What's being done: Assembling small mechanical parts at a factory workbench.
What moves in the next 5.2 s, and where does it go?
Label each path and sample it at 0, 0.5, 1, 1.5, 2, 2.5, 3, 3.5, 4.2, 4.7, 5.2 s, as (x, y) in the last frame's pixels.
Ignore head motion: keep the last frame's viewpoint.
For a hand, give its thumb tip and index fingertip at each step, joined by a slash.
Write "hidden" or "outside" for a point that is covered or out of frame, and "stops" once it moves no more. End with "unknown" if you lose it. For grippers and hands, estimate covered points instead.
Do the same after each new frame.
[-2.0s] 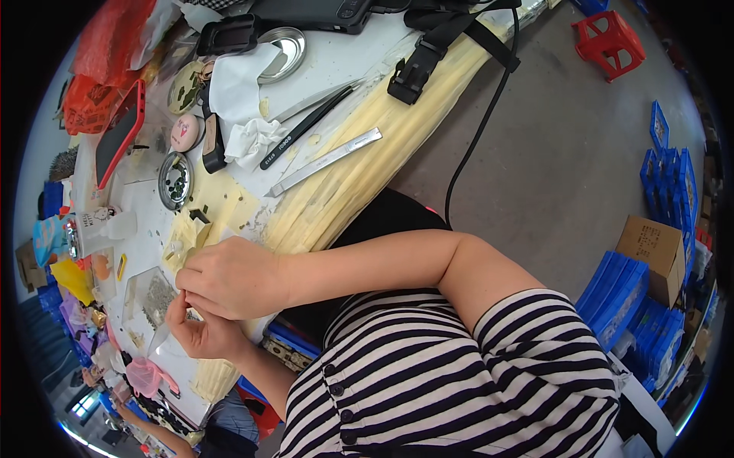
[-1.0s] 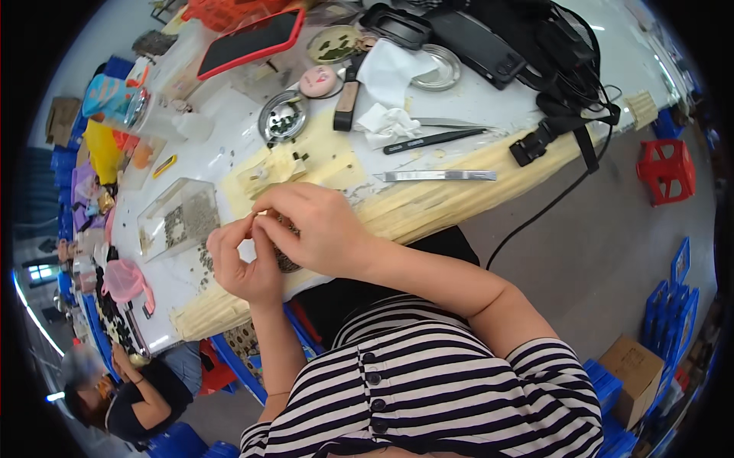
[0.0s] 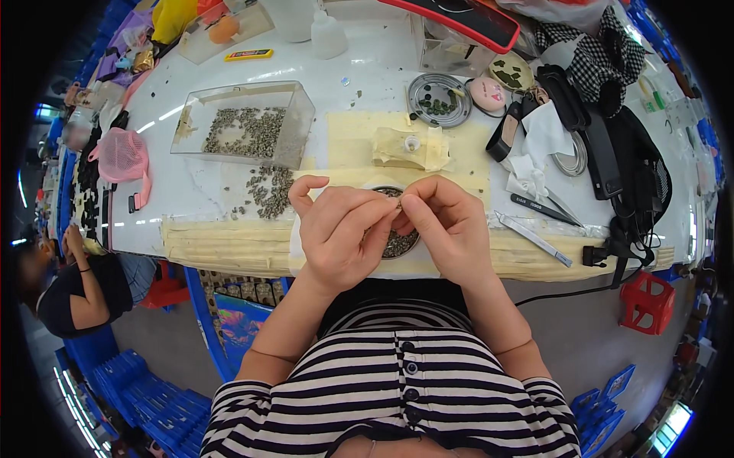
small metal part: (398, 203) (399, 207) (402, 205) (404, 208) (404, 209) (401, 211) (267, 185) hidden hidden hidden hidden
left hand: (390, 210)/(392, 206) (392, 213)/(388, 209) (395, 214)/(390, 208) (394, 216)/(394, 210) (396, 216)/(394, 211) (387, 220)/(389, 214) (268, 192)/(263, 187) (265, 191)/(262, 189) (377, 223)/(377, 212) (381, 225)/(388, 211) (379, 220)/(378, 203)
right hand: (406, 201)/(400, 205) (408, 207)/(399, 207) (408, 206)/(404, 205) (410, 204)/(403, 207) (410, 205)/(405, 207) (425, 197)/(417, 196) (416, 203)/(412, 205) (414, 205)/(410, 207) (388, 224)/(388, 213) (394, 221)/(394, 209) (395, 221)/(392, 204)

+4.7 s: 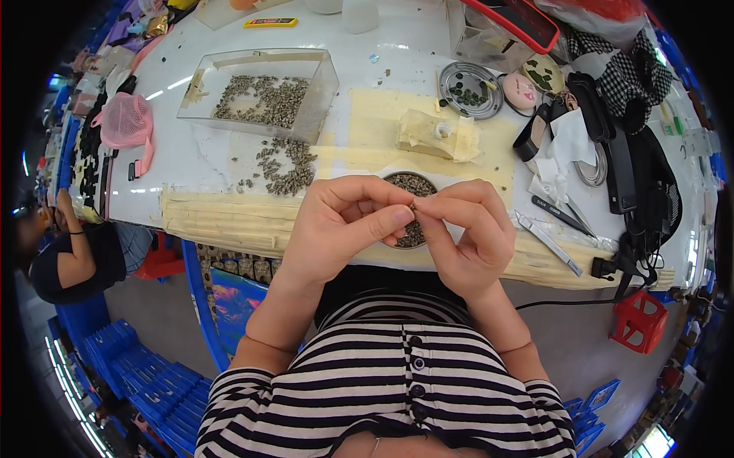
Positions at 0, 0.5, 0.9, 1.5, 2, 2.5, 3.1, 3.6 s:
small metal part: (413, 205) (409, 196) (420, 204) (425, 214) (416, 209) (413, 207) (415, 206) (407, 177)
left hand: (403, 212)/(410, 198) (401, 206)/(402, 189) (406, 210)/(410, 194) (410, 224)/(415, 204) (402, 218)/(407, 200) (403, 218)/(403, 203) (402, 218)/(403, 200) (400, 187)/(397, 170)
right hand: (415, 209)/(420, 198) (417, 210)/(418, 191) (421, 208)/(417, 199) (426, 214)/(426, 216) (418, 207)/(427, 209) (418, 205)/(422, 203) (425, 202)/(426, 199) (451, 142)/(458, 128)

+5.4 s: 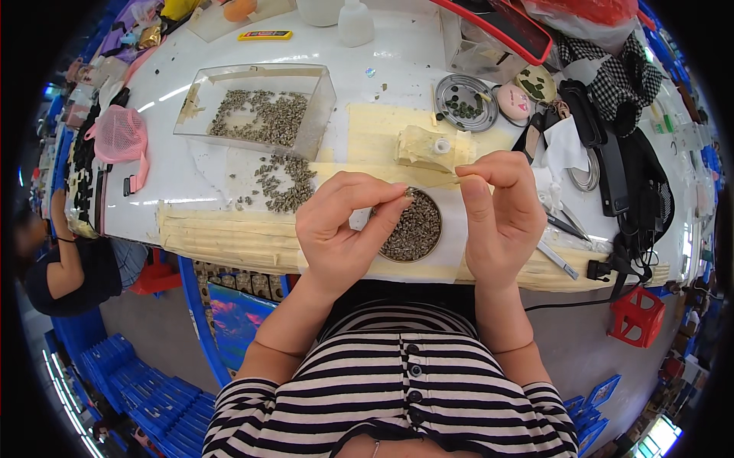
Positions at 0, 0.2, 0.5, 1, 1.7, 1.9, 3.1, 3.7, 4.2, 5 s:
right hand: (455, 180)/(463, 174) (456, 180)/(462, 174) (455, 180)/(462, 177) (462, 177)/(467, 177) (470, 158)/(486, 140) (432, 195)/(437, 180) (421, 201)/(422, 195) (419, 196)/(420, 195) (418, 199)/(424, 204) (416, 215)/(414, 191)

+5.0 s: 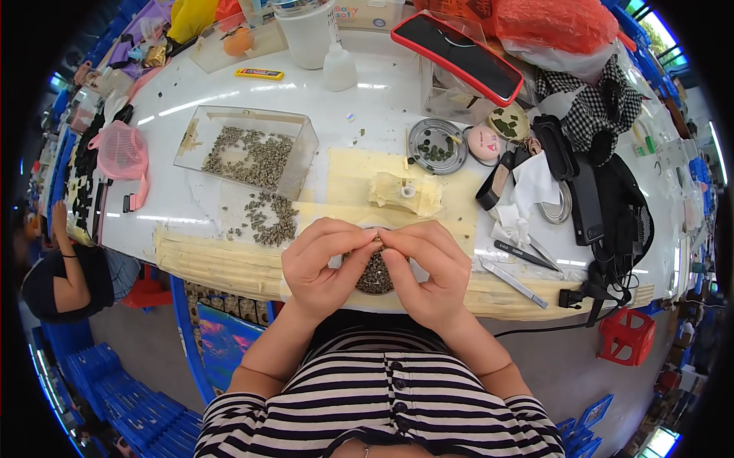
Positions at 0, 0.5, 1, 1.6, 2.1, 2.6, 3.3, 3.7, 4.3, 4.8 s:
right hand: (384, 252)/(381, 232) (390, 252)/(388, 243) (390, 245)/(395, 238) (385, 245)/(385, 229) (388, 244)/(390, 227) (387, 246)/(390, 229) (388, 248)/(386, 225) (389, 248)/(390, 229) (386, 249)/(386, 236) (388, 247)/(390, 228)

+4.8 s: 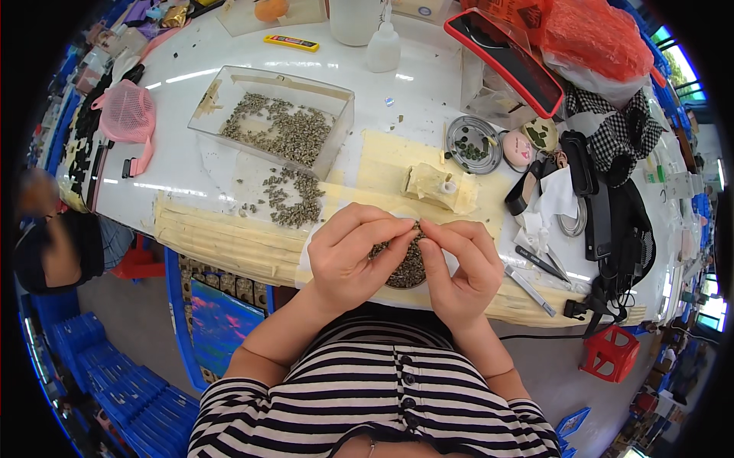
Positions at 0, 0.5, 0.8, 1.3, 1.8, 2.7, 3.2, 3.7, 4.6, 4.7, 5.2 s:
right hand: (420, 241)/(427, 222) (418, 243)/(424, 226) (416, 243)/(422, 222) (416, 241)/(423, 226) (413, 241)/(421, 219) (417, 244)/(421, 225) (418, 245)/(424, 230) (414, 243)/(419, 222) (415, 242)/(423, 228) (416, 242)/(424, 226) (432, 252)/(432, 228)

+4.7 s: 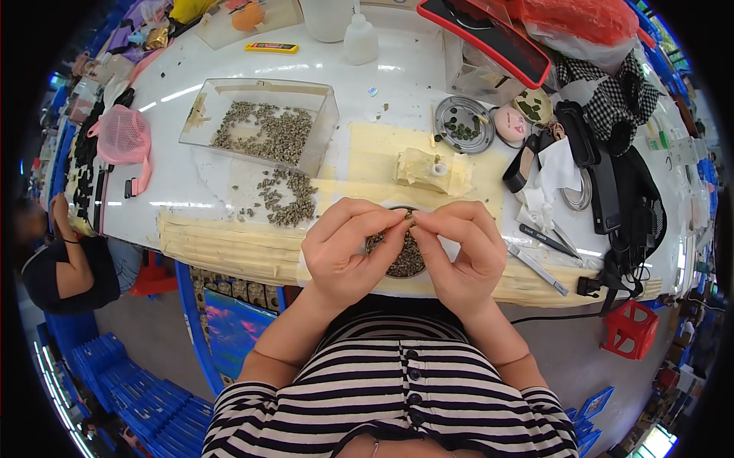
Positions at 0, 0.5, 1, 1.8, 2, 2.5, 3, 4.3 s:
small metal part: (409, 218) (407, 221) (404, 220) (403, 226) (399, 227) (396, 228) (405, 229) (413, 238)
left hand: (399, 223)/(398, 211) (399, 225)/(398, 214) (396, 224)/(394, 215) (395, 230)/(393, 219) (392, 232)/(390, 221) (391, 232)/(388, 221) (398, 231)/(397, 222) (406, 241)/(409, 230)
right hand: (413, 229)/(418, 211) (427, 237)/(425, 212) outside outside outside outside (494, 79)/(506, 35) (416, 253)/(422, 246)

